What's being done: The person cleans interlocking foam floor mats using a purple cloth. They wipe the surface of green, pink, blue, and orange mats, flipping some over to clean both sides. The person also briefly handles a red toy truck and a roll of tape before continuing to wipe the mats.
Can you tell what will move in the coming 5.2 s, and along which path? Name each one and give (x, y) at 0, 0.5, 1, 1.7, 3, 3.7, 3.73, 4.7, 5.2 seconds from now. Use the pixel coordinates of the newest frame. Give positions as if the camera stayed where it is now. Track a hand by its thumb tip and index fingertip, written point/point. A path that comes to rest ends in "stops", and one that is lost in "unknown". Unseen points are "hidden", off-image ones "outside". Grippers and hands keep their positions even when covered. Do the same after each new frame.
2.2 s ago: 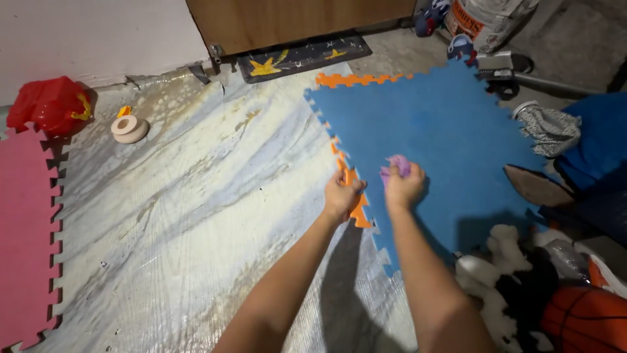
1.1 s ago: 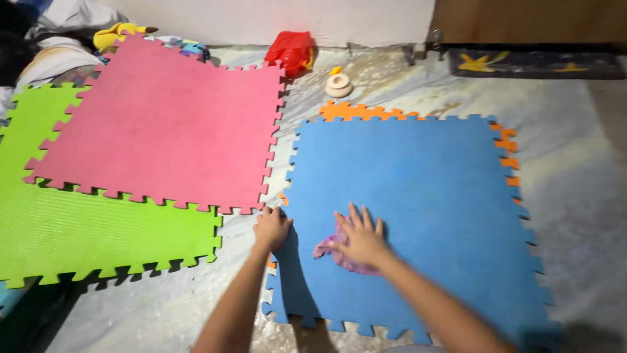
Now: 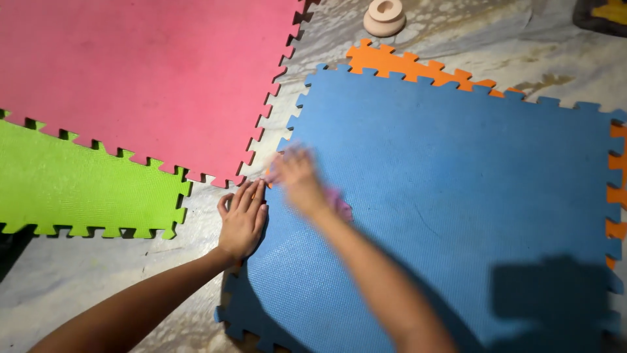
purple cloth: (318, 191) (382, 129) (416, 111) (490, 129) (414, 294) (598, 169) (599, 187) (533, 161) (421, 269)
left hand: (262, 210)/(261, 187) (265, 215)/(268, 187) (294, 174)/(289, 153) (310, 172)/(320, 148) (450, 220)/(449, 187) (450, 212)/(452, 177) (448, 211)/(447, 178) (448, 210)/(441, 183) (442, 190)/(443, 172)
right hand: (294, 173)/(284, 158) (356, 100)/(357, 87) (409, 112)/(411, 97) (488, 136)/(481, 124) (410, 295)/(407, 283) (594, 170)/(609, 176) (588, 192)/(607, 192) (530, 164)/(521, 166) (368, 260)/(375, 245)

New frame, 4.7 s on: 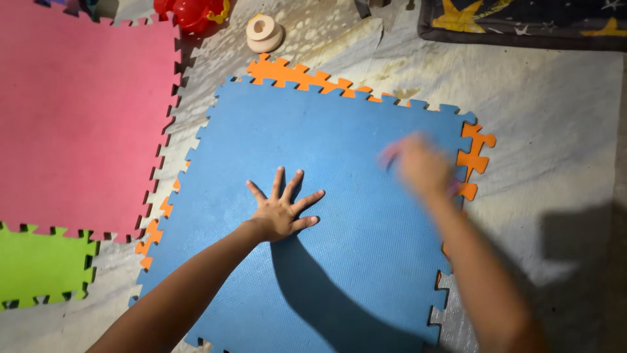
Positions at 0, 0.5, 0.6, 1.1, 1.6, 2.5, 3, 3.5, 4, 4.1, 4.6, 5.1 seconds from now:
blue foam puzzle mat: (318, 211) (318, 211) (318, 211) (318, 211) (318, 211) (318, 211) (318, 211) (318, 211) (314, 246) (296, 248) hidden outside
purple cloth: (402, 159) (309, 280) (283, 302) (396, 313) (346, 346) (345, 247) (319, 231) (218, 259) outside outside (104, 341) (197, 318)
left hand: (319, 220)/(321, 193) (313, 202)/(320, 183) (313, 210)/(319, 187) (184, 277)/(175, 244) (156, 295)/(143, 260) (157, 309)/(163, 238) (164, 304)/(172, 237) (172, 295)/(157, 244) (156, 285)/(152, 263) (119, 272)/(112, 252) unknown
right hand: (398, 163)/(395, 164) (258, 280)/(263, 264) (247, 310)/(253, 298) (371, 272)/(390, 269) (333, 344)/(346, 340) (335, 202)/(350, 196) (304, 209)/(310, 198) (193, 241)/(205, 225) (285, 305)/(312, 290) (213, 316)/(254, 282) (68, 293)/(82, 272) (196, 284)/(203, 269)

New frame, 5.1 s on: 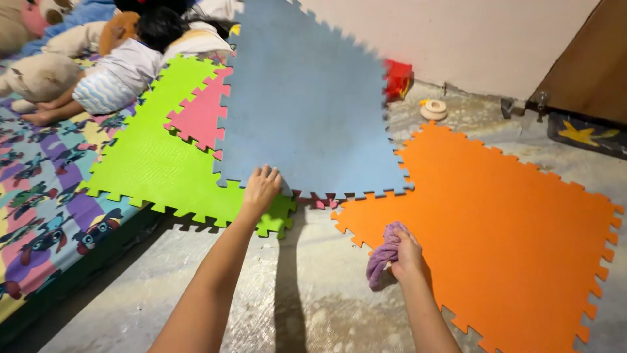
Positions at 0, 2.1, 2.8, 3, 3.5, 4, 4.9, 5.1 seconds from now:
blue foam puzzle mat: (304, 108) (289, 130) stops
orange foam puzzle mat: (490, 230) (490, 230) (490, 230) (490, 230) (490, 230) (490, 230) (488, 261) (530, 282)
purple cloth: (383, 257) (394, 207) (405, 208) (403, 194) (412, 159) (488, 206) (408, 301) (427, 305)
left hand: (281, 187)/(287, 174) (388, 194)/(385, 181) (380, 192)/(376, 176) (383, 194)/(376, 178) (390, 198)/(385, 183) (393, 201)/(389, 185) (388, 239)/(365, 222) (427, 252)/(419, 247)
right hand: (398, 228)/(399, 223) (399, 208)/(396, 199) (390, 207)/(384, 201) (416, 192)/(406, 195) (417, 164)/(410, 162) (459, 227)/(459, 219) (390, 295)/(389, 279) (426, 315)/(433, 296)

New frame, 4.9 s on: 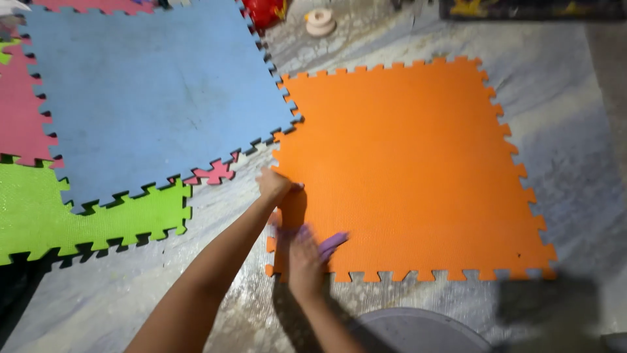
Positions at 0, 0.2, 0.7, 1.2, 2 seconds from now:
orange foam puzzle mat: (397, 172) (429, 180) outside (167, 70) (171, 101)
purple cloth: (321, 243) (334, 243) (326, 168) (324, 194) (279, 178)
left hand: (302, 184)/(276, 174) (336, 186)/(330, 183) outside (188, 119)/(198, 85) (169, 218)/(177, 209)
right hand: (304, 244)/(299, 230) (335, 252)/(338, 232) (337, 159)/(341, 145) (338, 167)/(348, 161) (275, 194)/(277, 170)

